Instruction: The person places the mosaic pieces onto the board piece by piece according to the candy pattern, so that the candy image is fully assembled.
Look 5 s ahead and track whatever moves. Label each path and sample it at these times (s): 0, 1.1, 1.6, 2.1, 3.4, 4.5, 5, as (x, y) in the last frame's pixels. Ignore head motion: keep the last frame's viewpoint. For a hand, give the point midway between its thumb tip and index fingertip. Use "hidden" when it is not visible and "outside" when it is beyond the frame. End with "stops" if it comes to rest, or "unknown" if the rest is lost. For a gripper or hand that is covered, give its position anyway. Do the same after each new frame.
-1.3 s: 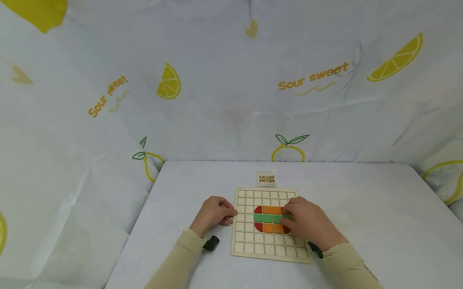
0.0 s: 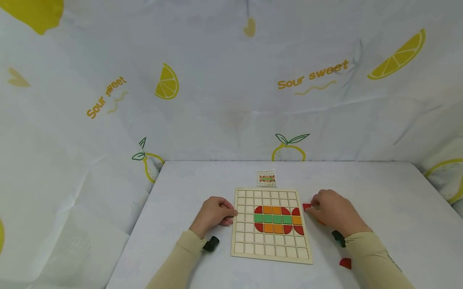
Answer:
red quarter-circle mosaic tile: (307, 206) (305, 206) (305, 206) (309, 205) (250, 206) (248, 208) (248, 209)
right hand: (316, 212) (313, 211) (312, 211) (318, 210) (255, 209) (254, 212) (258, 208)

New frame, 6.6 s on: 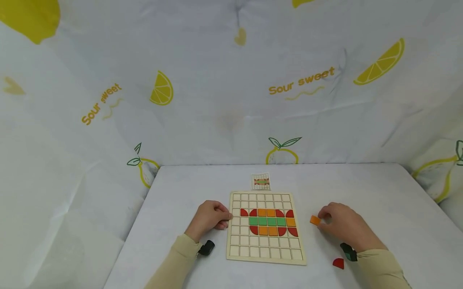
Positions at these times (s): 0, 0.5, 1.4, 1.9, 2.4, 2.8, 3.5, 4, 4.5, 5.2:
orange square mosaic tile: (315, 221) (307, 218) (248, 219) (244, 220) stops
red quarter-circle mosaic tile: (339, 263) (339, 263) (339, 263) (339, 263) (339, 263) (339, 263) (339, 263) (339, 265) (333, 259) (314, 241)
right hand: (326, 224) (318, 222) (257, 222) (253, 225) (252, 223) (259, 223) (330, 250) (341, 267) (337, 267) (318, 247)

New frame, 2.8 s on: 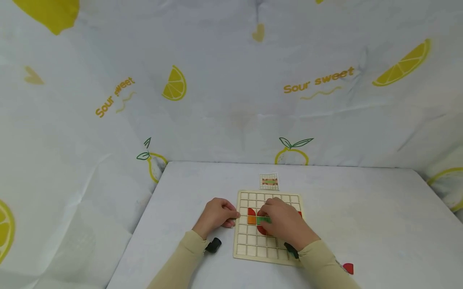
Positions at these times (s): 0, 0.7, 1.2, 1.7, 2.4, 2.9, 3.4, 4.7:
red quarter-circle mosaic tile: (349, 268) (349, 268) (350, 270) (343, 264) (324, 244) (333, 251) (326, 246) hidden
right hand: (268, 223) (340, 255) (352, 272) (348, 272) (328, 251) (343, 259) (332, 252) unknown

